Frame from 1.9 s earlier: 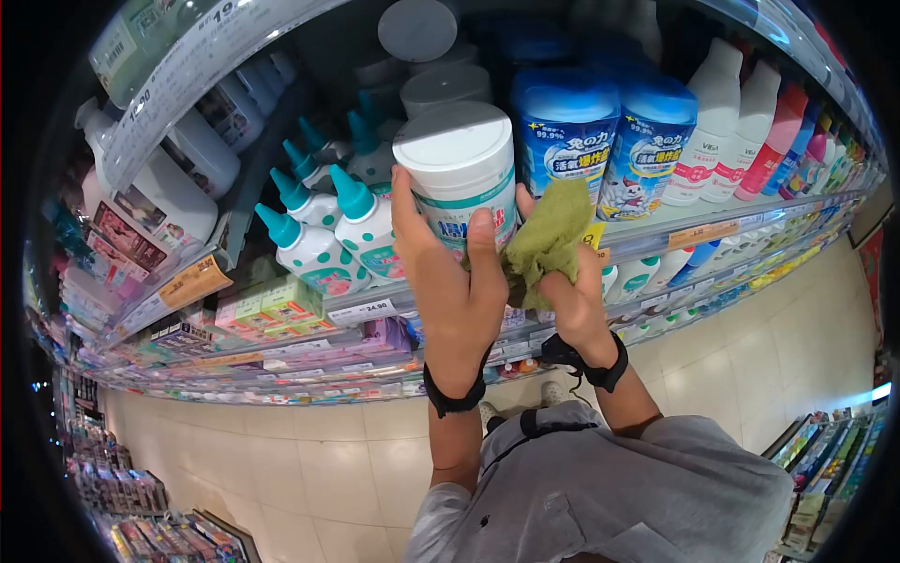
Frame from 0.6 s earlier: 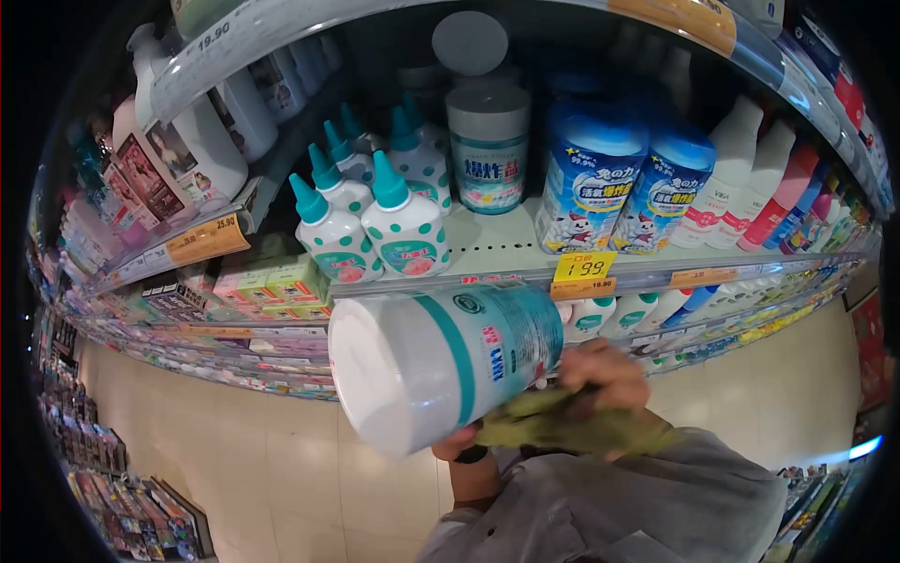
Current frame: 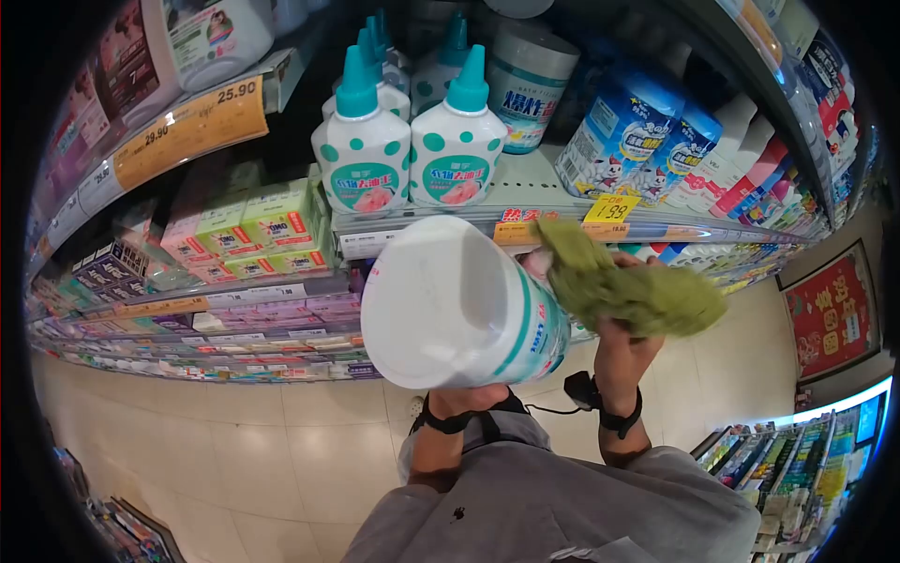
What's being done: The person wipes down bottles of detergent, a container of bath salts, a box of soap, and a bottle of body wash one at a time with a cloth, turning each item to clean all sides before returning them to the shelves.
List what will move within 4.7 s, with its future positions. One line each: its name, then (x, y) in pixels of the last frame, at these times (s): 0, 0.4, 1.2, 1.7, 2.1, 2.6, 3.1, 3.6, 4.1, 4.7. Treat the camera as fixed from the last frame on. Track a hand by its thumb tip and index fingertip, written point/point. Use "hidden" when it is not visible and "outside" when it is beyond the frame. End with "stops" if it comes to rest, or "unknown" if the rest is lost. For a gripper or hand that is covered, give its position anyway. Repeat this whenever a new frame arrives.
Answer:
green cleaning cloth: (626, 286) (568, 298) (655, 300) (504, 389) (562, 344) (610, 300) (556, 310) (526, 368) hidden hidden
white and teal bath salts tub: (464, 307) (450, 311) (522, 299) (518, 313) (502, 331) (541, 298) (447, 297) (403, 365) (548, 372) (592, 230)
left hand: (507, 363)/(462, 299) (500, 353)/(452, 291) (530, 317)/(476, 251) (502, 352)/(457, 277) (531, 363)/(497, 306) (565, 327)/(519, 280) (526, 396)/(411, 291) (515, 428)/(472, 336) (498, 334)/(488, 280) (606, 242)/(550, 148)
right hand: (593, 326)/(606, 268) (572, 332)/(597, 256) (627, 342)/(641, 307) (552, 420)/(525, 407) (579, 368)/(564, 348) (628, 333)/(618, 303) (541, 335)/(550, 313) (523, 372)/(522, 351) (582, 391)/(599, 336) (604, 311)/(617, 236)

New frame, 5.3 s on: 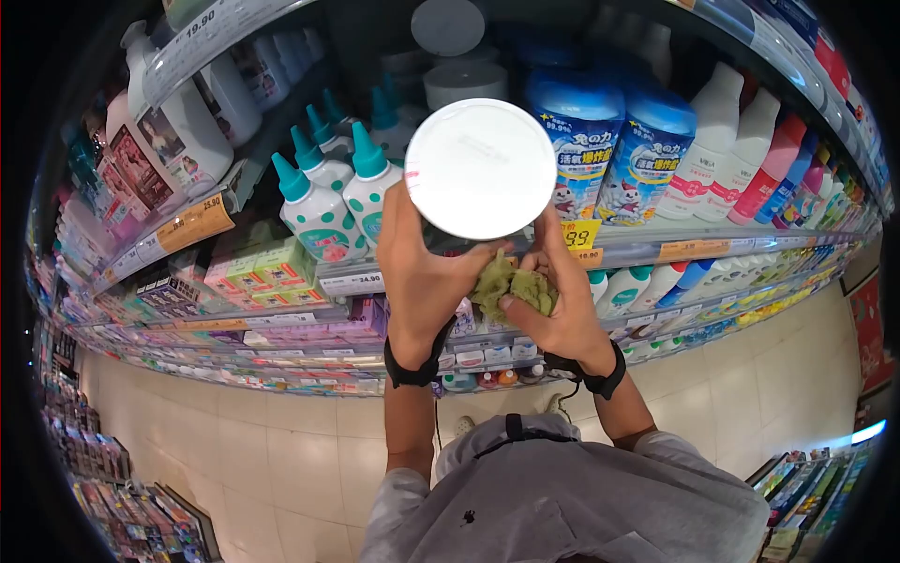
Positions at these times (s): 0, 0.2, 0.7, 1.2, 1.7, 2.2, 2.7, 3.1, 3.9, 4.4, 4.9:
green cleaning cloth: (509, 287) (511, 281) (509, 286) (510, 281) (426, 286) (438, 288) (525, 230) (444, 325) (469, 336) (481, 368) (503, 304)
white bottle with teal dots and nozzle: (373, 190) (373, 190) (373, 190) (373, 190) (388, 190) (398, 217) (370, 295) (384, 306) (480, 319) (494, 349) (487, 331)
left hand: (498, 238)/(438, 167) (500, 234)/(434, 155) (514, 290)/(457, 213) (471, 278)/(426, 228) (388, 231)/(346, 184) (400, 247)/(356, 199) (376, 340)/(318, 285) (379, 349)/(345, 290) (477, 367)/(453, 309) (476, 402)/(476, 330) (486, 357)/(458, 305)
right hand: (510, 305)/(544, 199) (513, 295)/(542, 192) (522, 300)/(531, 210) (527, 293)/(530, 221) (430, 296)/(417, 236) (440, 297)/(424, 244) (535, 251)/(533, 204) (453, 337)/(428, 280) (476, 336)/(471, 289) (468, 379)/(454, 305) (491, 307)/(517, 275)

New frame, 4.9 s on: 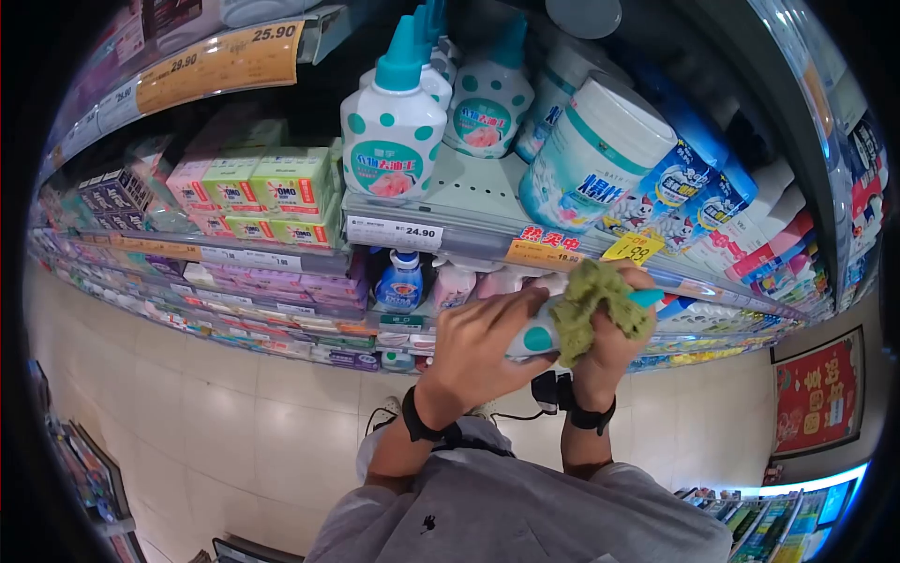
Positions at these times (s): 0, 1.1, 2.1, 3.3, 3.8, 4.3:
green cleaning cloth: (593, 303) (608, 283) (606, 345) (673, 315) (732, 350) (554, 429)
white bottle with teal dots and nozzle: (551, 327) (543, 327) (589, 306) (577, 327) (616, 339) (477, 361)
left hand: (547, 354)/(540, 293) (521, 366)/(533, 323) (552, 354)/(526, 277) (565, 376)/(529, 290) (597, 387)/(572, 311) (468, 390)/(482, 331)
right hand: (583, 303)/(613, 276) (618, 292)/(591, 252) (558, 344)/(602, 298) (659, 314)/(666, 257) (722, 350)/(716, 308) (553, 426)/(546, 381)

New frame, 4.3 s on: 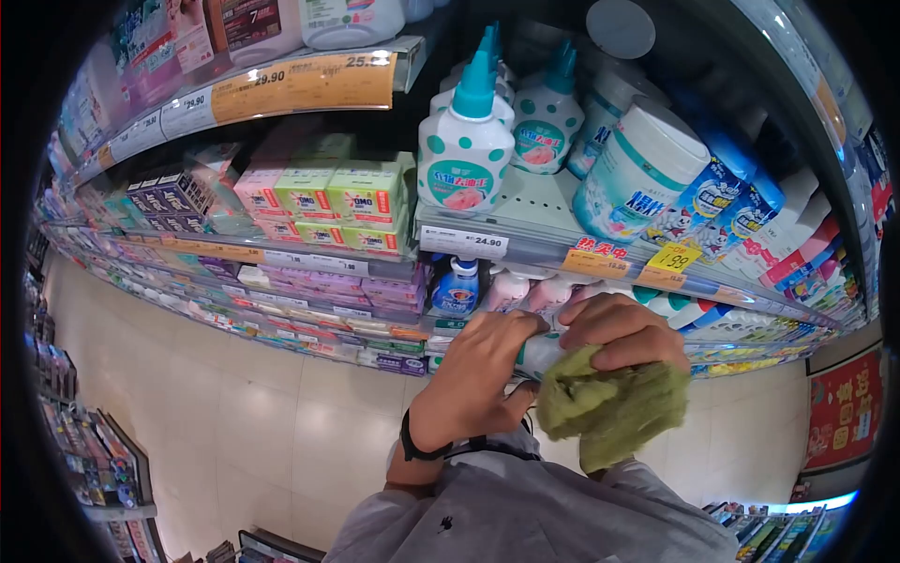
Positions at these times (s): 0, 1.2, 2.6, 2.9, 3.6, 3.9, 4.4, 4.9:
green cleaning cloth: (612, 404) (586, 282) (571, 326) (499, 347) (370, 292) (375, 313) (364, 364) (247, 343)
white bottle with teal dots and nozzle: (546, 352) (562, 186) (560, 171) stops
green OMO soap box: (366, 190) (366, 190) (366, 190) (366, 190) (372, 195) (368, 219) (305, 255) (271, 335)
left hand: (529, 383)/(545, 329) (569, 219)/(530, 168) (522, 283)/(521, 252) (399, 255)/(375, 218) (356, 248)/(354, 211) (355, 279)/(330, 217) (311, 309)/(262, 196) (269, 367)/(231, 328)
right hand: (611, 402)/(606, 365) (588, 273)/(597, 219) (566, 311)/(569, 293) (499, 337)/(492, 321) (371, 280)/(373, 257) (375, 288)/(383, 286) (367, 350)/(385, 310) (257, 330)/(249, 278)

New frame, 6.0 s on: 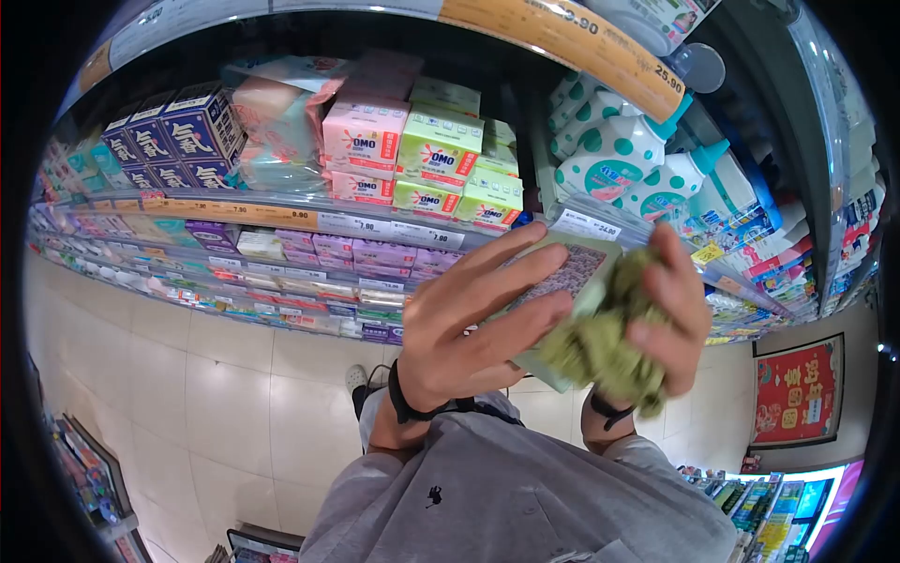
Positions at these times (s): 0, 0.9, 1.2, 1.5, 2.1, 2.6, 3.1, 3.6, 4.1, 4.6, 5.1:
green cleaning cloth: (612, 342) (545, 336) (644, 297) (661, 329) (498, 311) (514, 310) (588, 280) (558, 270) (609, 240) (548, 301) (542, 266)
green OMO soap box: (562, 298) (495, 325) (564, 312) (563, 320) (430, 323) (574, 251) (528, 260) (477, 258) (543, 259) (526, 228) (523, 196)
left hand: (544, 336)/(568, 292) (527, 348)/(525, 270) (583, 352)/(552, 293) (574, 360)/(555, 297) (486, 348)/(447, 261) (536, 320)/(513, 219) (542, 303)/(496, 187) (456, 272)/(420, 172) (549, 301)/(519, 203) (512, 254)/(492, 175) (490, 224)/(491, 167)
right hand: (563, 338)/(604, 323) (539, 374)/(583, 288) (623, 299)/(637, 260) (644, 323)/(654, 271) (483, 329)/(518, 273) (506, 345)/(530, 297) (558, 296)/(582, 251) (554, 298)/(565, 243) (597, 249)/(640, 206) (549, 315)/(564, 259) (535, 279)/(560, 221)

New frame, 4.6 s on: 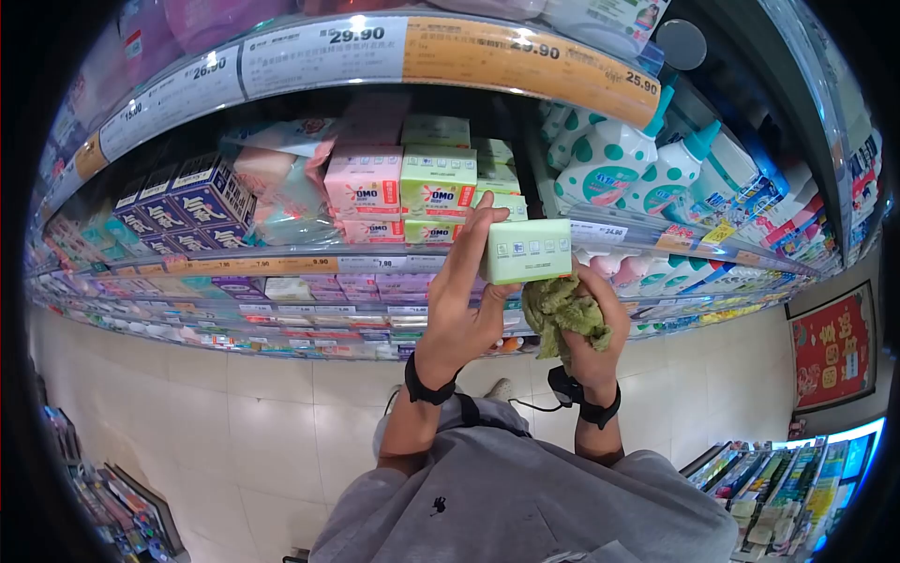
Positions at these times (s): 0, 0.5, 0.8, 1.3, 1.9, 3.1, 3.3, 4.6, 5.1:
green cleaning cloth: (562, 312) (553, 280) (549, 272) (543, 270) (527, 273) (596, 260) (609, 268) (523, 264) (477, 291)
green OMO soap box: (529, 251) (522, 219) (522, 210) (512, 190) (507, 180) stops
green OMO soap box: (439, 180) (439, 180) (439, 180) (439, 180) (439, 180) (433, 253) (500, 263) (488, 291) (447, 318)
left hand: (520, 277)/(489, 207) (497, 249)/(487, 199) (502, 244)/(483, 201) (507, 255)/(493, 208) (504, 253)/(466, 194) (494, 277)/(365, 257) (553, 279)/(481, 221) (504, 312)/(473, 264) (456, 343)/(432, 295)
right hand: (565, 325)/(572, 271) (549, 293)/(564, 235) (545, 286)/(562, 225) (538, 290)/(550, 227) (524, 291)/(538, 242) (574, 299)/(598, 242) (590, 314)/(614, 237) (511, 342)/(513, 268) (472, 350)/(481, 291)

